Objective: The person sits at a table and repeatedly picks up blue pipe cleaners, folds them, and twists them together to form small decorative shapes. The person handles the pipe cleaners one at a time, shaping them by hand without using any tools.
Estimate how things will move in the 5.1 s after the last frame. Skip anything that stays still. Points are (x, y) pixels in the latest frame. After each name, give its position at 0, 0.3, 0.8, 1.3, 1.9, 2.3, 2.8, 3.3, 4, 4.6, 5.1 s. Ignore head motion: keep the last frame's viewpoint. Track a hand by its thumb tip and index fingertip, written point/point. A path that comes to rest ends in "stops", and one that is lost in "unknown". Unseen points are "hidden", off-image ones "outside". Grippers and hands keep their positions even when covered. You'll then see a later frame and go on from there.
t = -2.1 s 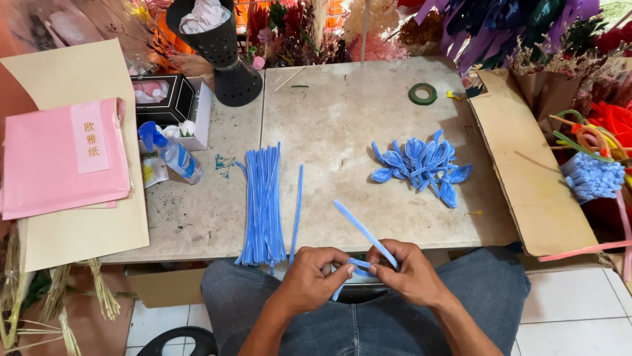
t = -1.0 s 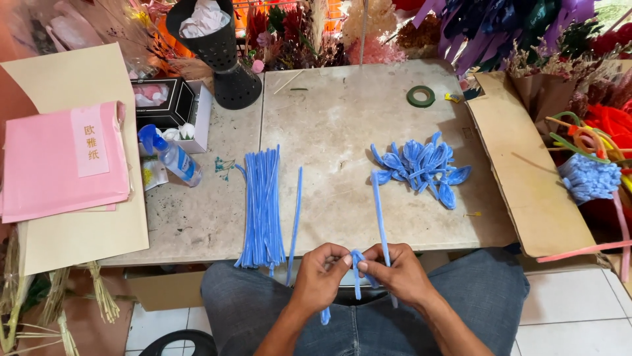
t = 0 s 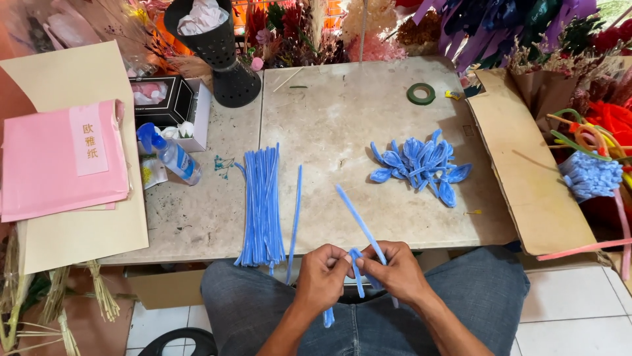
blue pipe cleaner bunch with long stems: (355, 260) (354, 261) (356, 260) (356, 260) (355, 262) (352, 262) (354, 264) (353, 262) (352, 240) (353, 247) (357, 256)
left hand: (348, 256)/(350, 265) (349, 255)/(349, 266) (350, 257)/(351, 267) (348, 254)/(351, 263) (355, 253)/(356, 253) (349, 249)/(352, 257) (351, 255)/(352, 260) (354, 256)/(352, 266) (346, 243)/(346, 240) (355, 248)/(355, 241) (356, 249)/(348, 267)
right hand: (356, 258)/(362, 268) (355, 262)/(361, 270) (357, 260)/(363, 270) (357, 260)/(363, 268) (354, 257)/(361, 268) (356, 266)/(365, 271) (356, 264)/(354, 250) (364, 270)/(356, 268) (349, 246)/(352, 267) (364, 250)/(351, 256) (361, 252)/(358, 257)

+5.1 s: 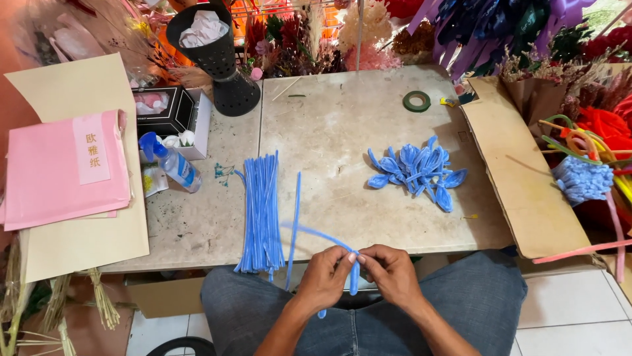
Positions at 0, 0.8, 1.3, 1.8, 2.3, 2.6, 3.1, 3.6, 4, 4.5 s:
blue pipe cleaner bunch with long stems: (354, 260) (361, 269) (339, 283) (352, 284) (353, 278) (359, 273) (362, 271) (362, 269) (355, 270) (359, 267)
left hand: (353, 253)/(346, 271) (360, 275)/(358, 289) (303, 235)/(335, 221) (348, 262)/(351, 247) (347, 251)/(340, 242) (346, 251)/(339, 247) (350, 251)/(347, 231) (350, 244)/(344, 234) (342, 247)/(350, 244) (339, 247)/(341, 247)
right hand: (358, 256)/(355, 262) (365, 258)/(363, 265) (344, 280)/(345, 289) (356, 283)/(354, 293) (359, 274)/(353, 283) (367, 266)/(363, 275) (367, 264)/(363, 275) (371, 265)/(364, 269) (361, 268)/(354, 274) (366, 265)/(360, 271)

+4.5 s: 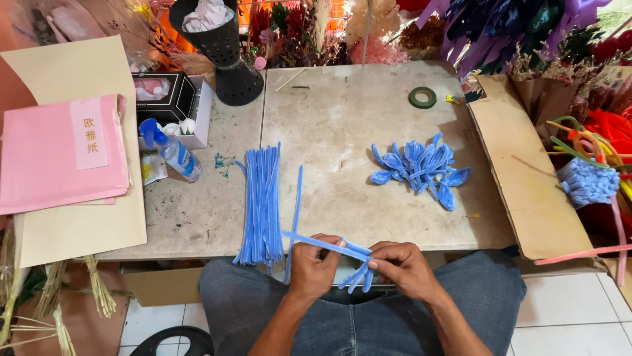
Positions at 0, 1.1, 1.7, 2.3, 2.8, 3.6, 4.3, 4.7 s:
left hand: (343, 243)/(345, 242) (353, 251)/(349, 249) (360, 257)/(348, 273) (353, 257)/(346, 263) (356, 262)/(347, 275) (352, 262)/(352, 262) (351, 254)/(353, 255) (350, 254)/(351, 254)
right hand: (369, 262)/(363, 267) (361, 258)/(358, 261) (365, 256)/(361, 260) (363, 260)/(360, 262) (363, 257)/(361, 258) (356, 261)/(359, 265) (352, 263)/(356, 253) (353, 262)/(349, 253)

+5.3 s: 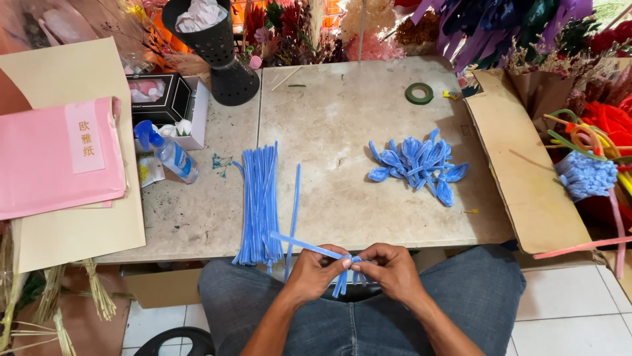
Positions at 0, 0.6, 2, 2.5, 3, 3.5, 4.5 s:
blue pipe cleaner bunch with long stems: (349, 263) (350, 265) (365, 298) (365, 299) (367, 300) (366, 265) (354, 262)
left hand: (350, 261)/(349, 260) (352, 261)/(351, 259) (373, 312)/(371, 319) (376, 318)/(374, 326) (376, 318)/(370, 326) (364, 274)/(364, 280) (355, 263)/(355, 271)
right hand: (355, 265)/(357, 263) (355, 261)/(354, 266) (360, 238)/(357, 239) (357, 235)/(348, 229) (359, 233)/(354, 235) (391, 227)/(375, 220) (365, 256)/(366, 275)

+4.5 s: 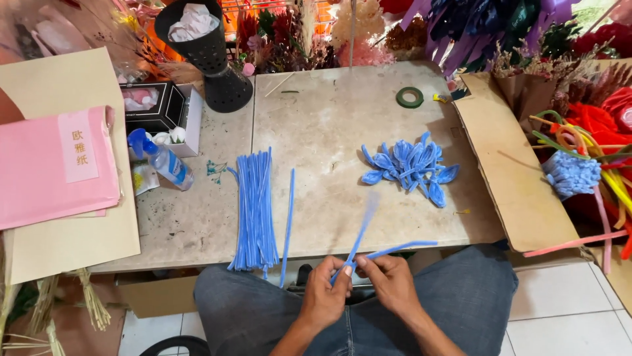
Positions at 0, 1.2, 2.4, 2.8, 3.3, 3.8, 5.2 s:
blue pipe cleaner bunch with long stems: (349, 265) (356, 269) (351, 265) (359, 278) (362, 267) stops
left hand: (349, 266)/(350, 274) (356, 270)/(356, 272) (350, 266)/(355, 273) (360, 281)/(362, 290) (361, 272)/(364, 277) (363, 272)/(366, 269) (363, 286)/(363, 295)
right hand: (359, 259)/(361, 277) (365, 266)/(361, 261) (408, 247)/(399, 256) (381, 234)/(370, 237) (366, 246)/(356, 252) (364, 268)/(357, 267) (363, 263)/(369, 275)

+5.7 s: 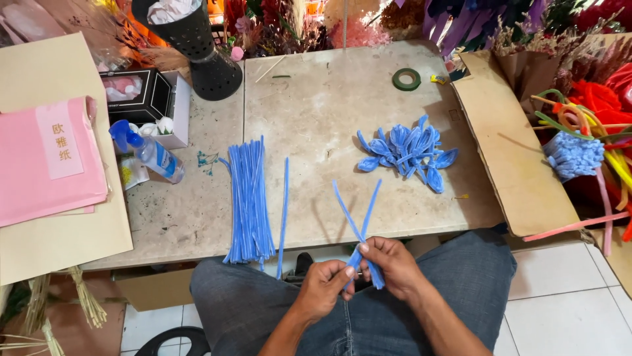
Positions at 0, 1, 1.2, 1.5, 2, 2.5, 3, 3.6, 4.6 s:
left hand: (353, 267)/(356, 282) (362, 277)/(360, 287) (353, 271)/(352, 285) (353, 269)/(357, 278) (348, 266)/(350, 275) (351, 264)/(355, 268) (355, 264)/(357, 269) (350, 265)/(354, 272) (352, 264)/(360, 268)

